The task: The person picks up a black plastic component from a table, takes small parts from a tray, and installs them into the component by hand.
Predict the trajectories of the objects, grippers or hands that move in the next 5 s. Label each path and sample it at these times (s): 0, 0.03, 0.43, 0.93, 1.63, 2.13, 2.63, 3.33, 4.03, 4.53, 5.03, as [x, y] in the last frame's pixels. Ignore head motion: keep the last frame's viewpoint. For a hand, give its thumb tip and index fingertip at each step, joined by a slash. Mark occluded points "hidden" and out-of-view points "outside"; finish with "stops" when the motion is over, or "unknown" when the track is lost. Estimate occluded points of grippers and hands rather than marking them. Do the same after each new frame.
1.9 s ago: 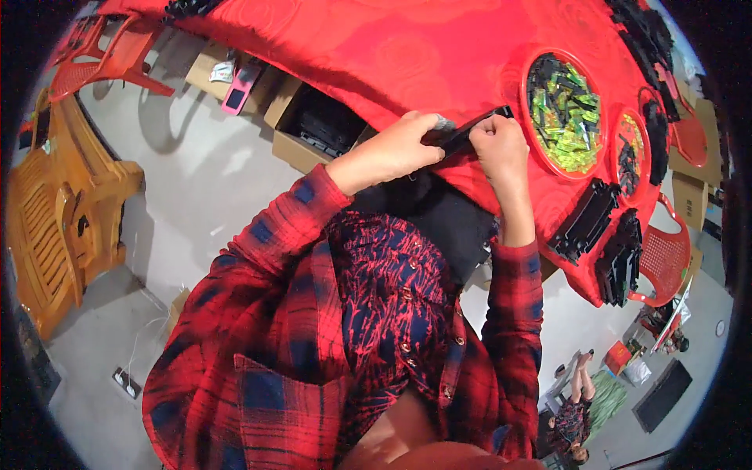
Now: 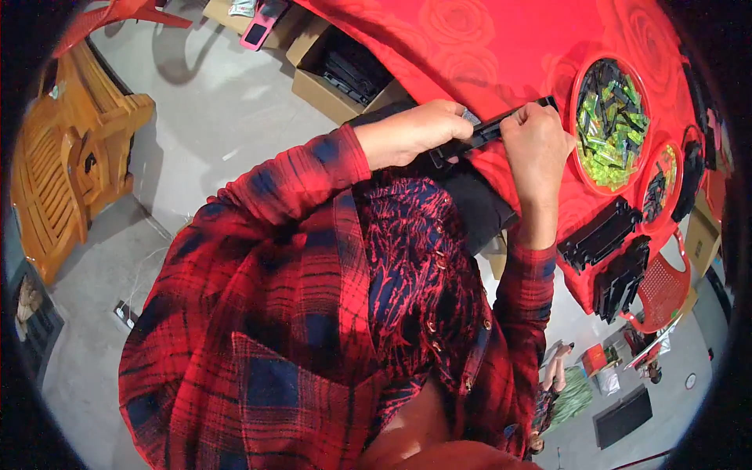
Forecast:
long black plastic housing: [486, 133] [486, 134] [472, 145] [450, 166] [450, 167] [449, 169] [447, 167] [455, 182] [460, 193] [451, 198] [443, 223]
small black strip: [493, 122] [493, 123] [486, 137] [458, 158] [456, 161] [459, 163] [463, 161] hidden hidden hidden hidden
left hand: [474, 137]/[481, 142] [472, 138]/[480, 142] [454, 153]/[466, 150] [435, 173]/[450, 171] [442, 172]/[444, 175] [448, 175]/[439, 175] [448, 170]/[438, 166] [452, 195]/[437, 181] [455, 202]/[461, 208] [445, 201]/[448, 206] [442, 228]/[435, 219]
right hand: [516, 121]/[523, 125] [515, 122]/[521, 125] [507, 132]/[512, 136] [483, 149]/[489, 152] [484, 153]/[491, 153] [477, 152]/[487, 157] [484, 152]/[493, 159] [469, 176]/[508, 162] [457, 184]/[491, 172] [430, 221]/[473, 195] [517, 242]/[539, 213]

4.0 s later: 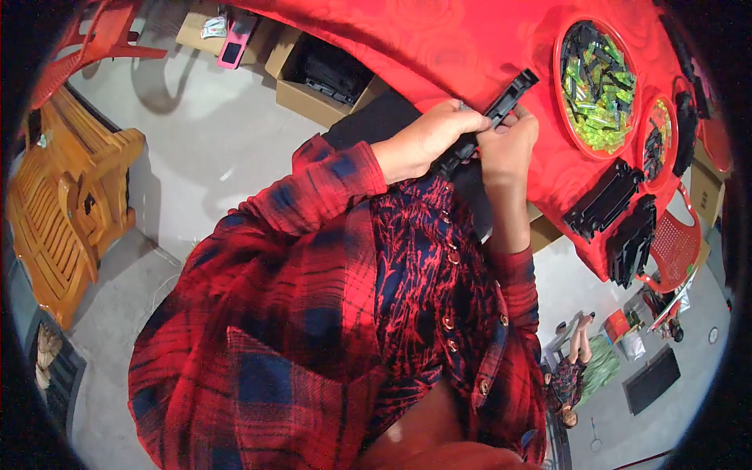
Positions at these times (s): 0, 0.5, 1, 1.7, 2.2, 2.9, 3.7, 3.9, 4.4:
long black plastic housing: [484, 125] [479, 126] [478, 147] [480, 194] [495, 230] [497, 253] [494, 261] [494, 265] [497, 267]
left hand: [486, 123]/[490, 132] [474, 130]/[476, 138] [479, 150]/[469, 145] [480, 192]/[472, 192] [497, 227]/[481, 228] [462, 265]/[486, 247] [472, 265]/[471, 251] [481, 269]/[477, 256] [488, 268]/[482, 258]
right hand: [478, 122]/[505, 108] [465, 149]/[499, 117] [551, 143]/[560, 122] [576, 193]/[545, 173] [590, 237]/[563, 209] [603, 241]/[581, 210] [602, 252]/[580, 221] [602, 256]/[581, 225] [604, 261]/[584, 233]

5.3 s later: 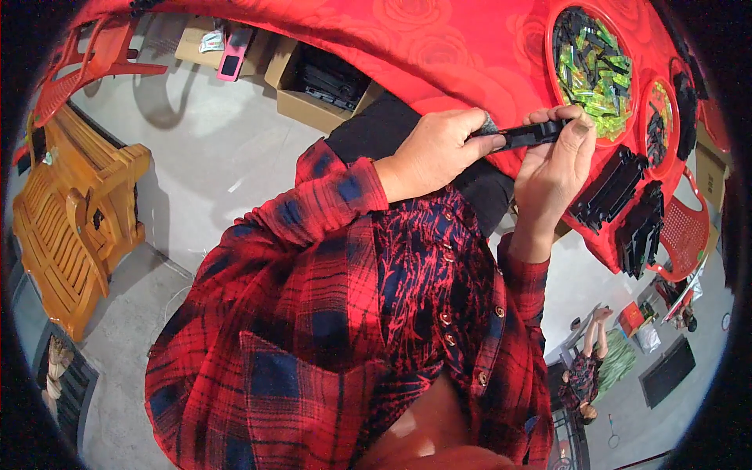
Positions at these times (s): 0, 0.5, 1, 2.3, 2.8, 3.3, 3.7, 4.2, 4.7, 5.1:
long black plastic housing: [493, 141] [483, 146] [487, 161] [526, 147] [488, 111] [492, 109] [502, 119] [507, 121] [504, 146] [499, 152]
left hand: [498, 144]/[484, 140] [491, 151]/[493, 132] [489, 163]/[478, 156] [471, 87]/[506, 104] [490, 103]/[495, 89] [499, 113]/[505, 99] [504, 122]/[511, 110] [507, 128]/[499, 123] [506, 152]/[501, 145] [502, 155]/[498, 151]
right hand: [587, 125]/[563, 111] [546, 124]/[528, 116] [552, 142]/[534, 133] [601, 185]/[586, 164] [486, 181]/[509, 160] [464, 203]/[491, 158] [475, 202]/[491, 163] [475, 204]/[489, 167] [572, 143]/[580, 115] [566, 131]/[562, 111]

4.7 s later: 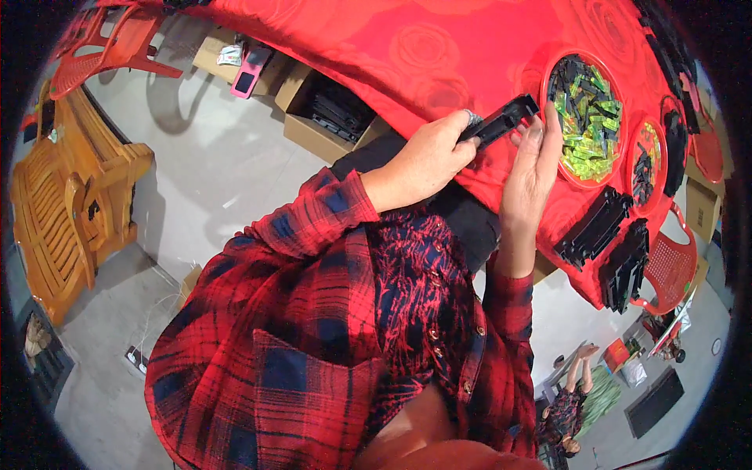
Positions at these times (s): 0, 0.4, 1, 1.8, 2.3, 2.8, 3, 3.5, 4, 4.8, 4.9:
long black plastic housing: [474, 137] [471, 146] [470, 151] [473, 178] [472, 156] [472, 134] [478, 129] [480, 128] [489, 204] [490, 164] [493, 162]
small black strip: hidden hidden hidden hidden hidden [541, 139] [567, 144] hidden hidden hidden hidden
left hand: [475, 142]/[471, 138] [473, 147]/[470, 146] [472, 151]/[467, 156] [478, 171]/[494, 170] [475, 156]/[490, 139] [479, 139]/[486, 122] [484, 136]/[491, 115] [490, 150]/[500, 114] [488, 178]/[498, 193] [482, 165]/[497, 159] [485, 164]/[501, 157]
right hand: [537, 130]/[545, 109] [532, 123]/[530, 108] [520, 130]/[524, 130] [546, 139]/[538, 140] [485, 158]/[492, 144] [559, 145]/[554, 144] [582, 149]/[578, 145] [539, 175]/[520, 170] [563, 193]/[549, 184] [588, 169]/[594, 164] [589, 165]/[595, 161]

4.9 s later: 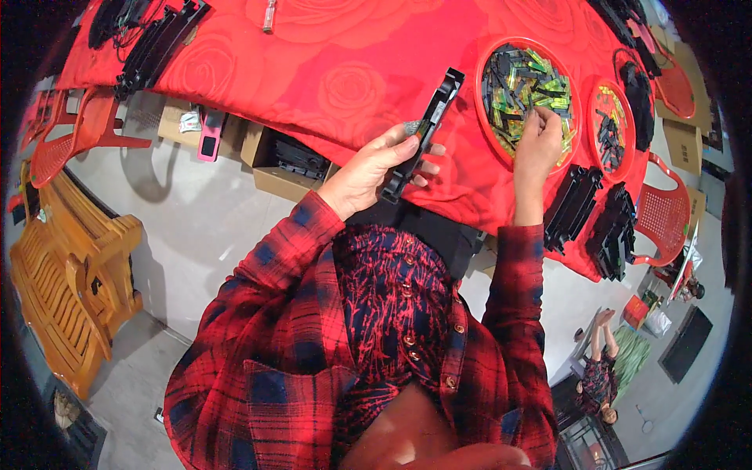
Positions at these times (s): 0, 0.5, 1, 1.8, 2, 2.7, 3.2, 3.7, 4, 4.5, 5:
long black plastic housing: [422, 135] [427, 143] [434, 154] [440, 150] [444, 153] [445, 162] [444, 167] [451, 177] [452, 180] [450, 181] [457, 186]
small black strip: hidden hidden hidden [485, 178] [477, 185] [476, 181] [491, 191] [470, 203] [468, 204] [476, 199] [497, 191]
left hand: [412, 138]/[431, 130] [418, 142]/[438, 137] [427, 156]/[443, 149] [458, 178]/[456, 147] [461, 182]/[459, 149] [461, 189]/[462, 161] [461, 195]/[460, 167] [463, 197]/[464, 178] [463, 205]/[467, 180] [462, 196]/[471, 176] [435, 168]/[470, 180]
right hand: [530, 114]/[536, 108] [508, 95]/[516, 93] [519, 109]/[523, 110] [497, 186]/[493, 177] [489, 191]/[485, 183] [479, 190]/[484, 174] [491, 191]/[491, 190] [479, 204]/[476, 200] [474, 204]/[473, 196] [493, 189]/[491, 189] [516, 181]/[513, 178]

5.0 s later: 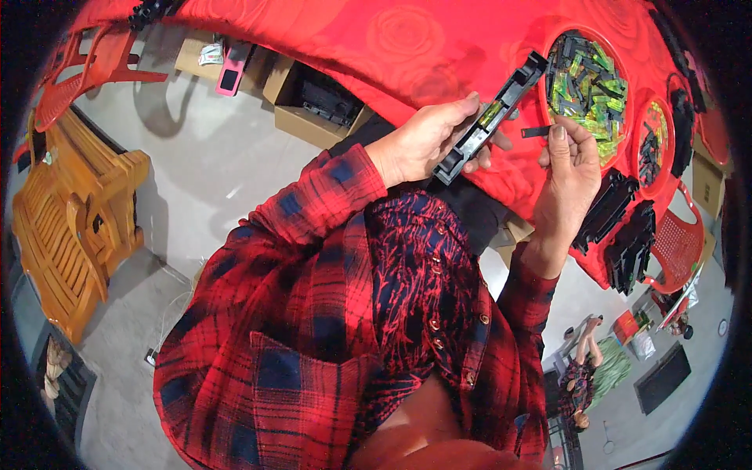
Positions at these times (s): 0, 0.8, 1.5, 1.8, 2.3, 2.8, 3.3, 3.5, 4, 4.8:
long black plastic housing: [490, 119] [493, 123] [489, 128] [486, 129] [483, 135] [481, 142] [472, 145] [470, 145] [464, 139] [466, 139]
small black strip: [536, 132] [550, 114] [492, 125] [488, 125] [485, 128] [487, 131] [478, 137] [478, 136] hidden hidden
left hand: [469, 92]/[505, 117] [476, 109]/[507, 124] [472, 112]/[496, 130] [472, 114]/[494, 134] [471, 119]/[490, 136] [476, 130]/[486, 144] [471, 146]/[476, 152] [466, 147]/[471, 151] [464, 148]/[464, 146] [458, 154]/[458, 142]
right hand: [559, 125]/[555, 123] [577, 109]/[572, 109] [511, 105]/[511, 109] [501, 106]/[502, 109] [498, 107]/[503, 117] [499, 112]/[501, 123] [493, 121]/[495, 130] [505, 122]/[507, 119] [474, 131]/[497, 113] [465, 136]/[481, 121]

